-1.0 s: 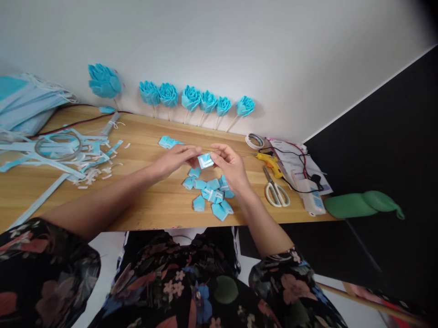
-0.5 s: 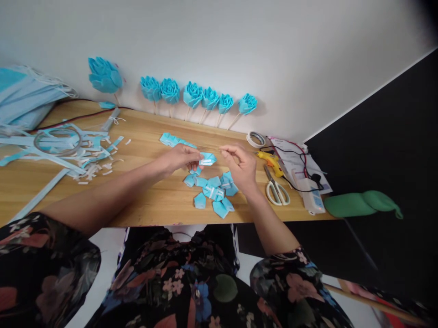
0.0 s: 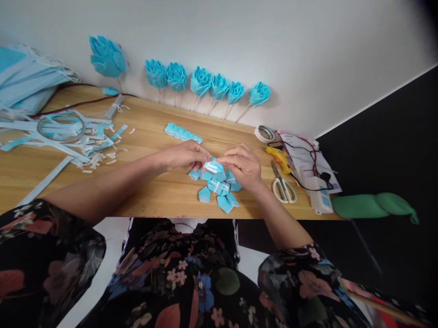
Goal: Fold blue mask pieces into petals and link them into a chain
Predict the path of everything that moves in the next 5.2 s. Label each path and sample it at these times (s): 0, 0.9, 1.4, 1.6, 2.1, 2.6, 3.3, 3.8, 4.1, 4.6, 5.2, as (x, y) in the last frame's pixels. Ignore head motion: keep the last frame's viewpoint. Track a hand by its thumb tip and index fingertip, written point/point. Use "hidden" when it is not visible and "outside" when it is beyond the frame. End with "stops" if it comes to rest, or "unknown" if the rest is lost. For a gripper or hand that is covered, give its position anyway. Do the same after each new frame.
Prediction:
folded blue mask petal: (213, 166) (211, 164) (212, 151) (210, 145) (206, 143) (209, 144) (214, 143) (211, 138) (212, 139) (210, 140) (211, 148)
left hand: (212, 162)/(206, 171) (211, 159)/(205, 169) (209, 151)/(205, 155) (208, 145)/(203, 150) (207, 143)/(201, 148) (212, 146)/(202, 149) (213, 151)/(206, 152) (209, 144)/(203, 147) (210, 144)/(203, 148) (211, 149)/(203, 152) (213, 156)/(201, 159)
right hand: (224, 160)/(215, 162) (223, 160)/(211, 165) (230, 146)/(219, 140) (221, 143)/(214, 134) (208, 143)/(203, 131) (210, 146)/(206, 130) (211, 143)/(210, 128) (224, 132)/(213, 131) (213, 140)/(215, 148) (218, 136)/(214, 148) (213, 141)/(211, 147)

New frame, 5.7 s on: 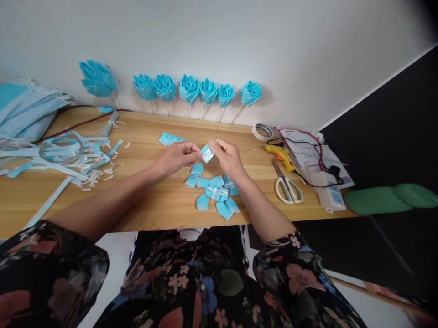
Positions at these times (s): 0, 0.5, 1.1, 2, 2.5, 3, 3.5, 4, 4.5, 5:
folded blue mask petal: (207, 153) (202, 144) (205, 147) (204, 151) (203, 154) (202, 155) (202, 144) (202, 149) (202, 154) (200, 145)
left hand: (203, 156)/(199, 159) (199, 147)/(192, 152) (200, 149)/(194, 155) (207, 155)/(200, 157) (204, 157)/(198, 158) (205, 157)/(199, 158) (203, 148)/(194, 156) (203, 157)/(196, 159) (205, 161)/(194, 163) (202, 153)/(194, 157)
right hand: (209, 141)/(207, 152) (203, 149)/(207, 156) (202, 150)/(204, 154) (203, 148)/(207, 155) (206, 146)/(207, 156) (203, 148)/(205, 156) (201, 149)/(208, 157) (204, 146)/(206, 155) (204, 148)/(206, 157) (211, 141)/(207, 156)

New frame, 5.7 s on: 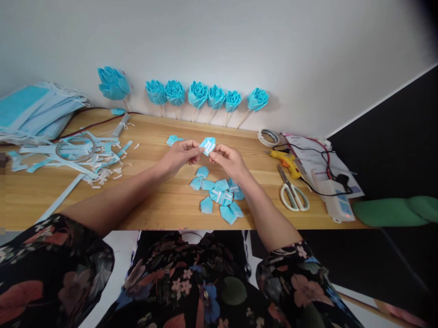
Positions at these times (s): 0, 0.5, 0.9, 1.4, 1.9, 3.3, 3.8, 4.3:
left hand: (206, 150)/(199, 155) (200, 142)/(196, 145) (205, 152)/(206, 153) (204, 154)/(204, 155) (203, 156)/(203, 157) (197, 142)/(196, 144) (206, 153)/(201, 155) (205, 150)/(199, 153)

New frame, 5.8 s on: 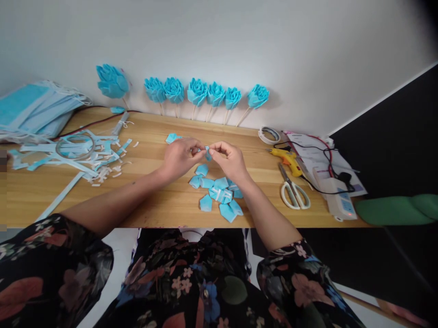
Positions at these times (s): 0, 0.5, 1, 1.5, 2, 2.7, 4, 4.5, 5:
small white tape backing strip: hidden hidden (200, 144) (146, 132) hidden hidden hidden hidden hidden
left hand: (204, 152)/(203, 153) (202, 152)/(204, 152) (197, 145)/(196, 148) (142, 132)/(142, 136) (132, 135)/(130, 119) (205, 142)/(202, 145) (199, 140)/(197, 146) (203, 148)/(206, 149) (203, 150)/(205, 150)
right hand: (210, 150)/(208, 152) (210, 152)/(208, 153) (215, 144)/(214, 146) (216, 145)/(215, 146) (209, 150)/(210, 149) (219, 139)/(210, 147) (212, 147)/(210, 147) (210, 147)/(209, 150) (209, 152)/(209, 155)

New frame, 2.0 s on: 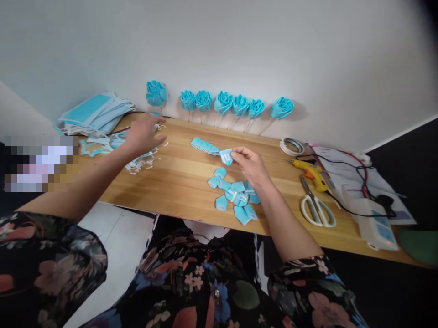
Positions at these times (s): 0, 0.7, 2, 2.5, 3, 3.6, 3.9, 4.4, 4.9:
folded blue mask petal: (227, 157) (227, 150) (227, 148) (228, 147) (228, 150) (229, 148) (229, 147) (224, 149) (222, 148)
left hand: (165, 136)/(165, 122) (226, 146)/(223, 148) (222, 143)/(219, 149) (224, 151)/(226, 152) (224, 153)/(225, 154) (219, 148)/(219, 150) (170, 131)/(170, 133) (190, 147)/(188, 135) (217, 149)/(214, 154)
right hand: (229, 153)/(230, 153) (240, 144)/(230, 151) (232, 151)/(230, 151) (231, 151)/(229, 153) (229, 155)/(229, 158) (233, 151)/(233, 155) (234, 151)/(233, 154) (230, 152)/(229, 156) (228, 151)/(226, 157)

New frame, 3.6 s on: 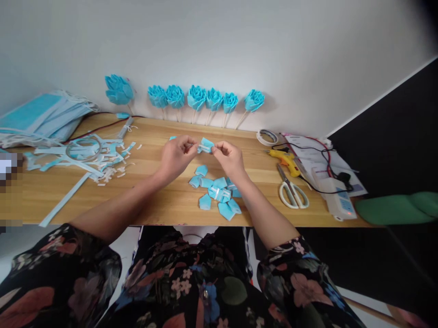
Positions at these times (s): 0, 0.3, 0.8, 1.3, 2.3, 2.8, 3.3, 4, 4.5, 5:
folded blue mask petal: (207, 145) (206, 144) (202, 147) (199, 146) (201, 150) (201, 152) (207, 142) stops
left hand: (196, 146)/(196, 149) (139, 133)/(140, 135) (165, 148)/(162, 136) (194, 148)/(191, 153) (197, 154)/(196, 155) (195, 154)/(197, 155) (134, 131)/(135, 136) (198, 145)/(196, 150) (197, 145)/(192, 153) (198, 152)/(200, 152)
right hand: (211, 148)/(212, 152) (212, 147)/(212, 151) (208, 150)/(207, 153) (205, 149)/(204, 155) (202, 155)/(203, 160) (202, 156)/(202, 161) (211, 147)/(211, 154) (207, 150)/(206, 155) stops

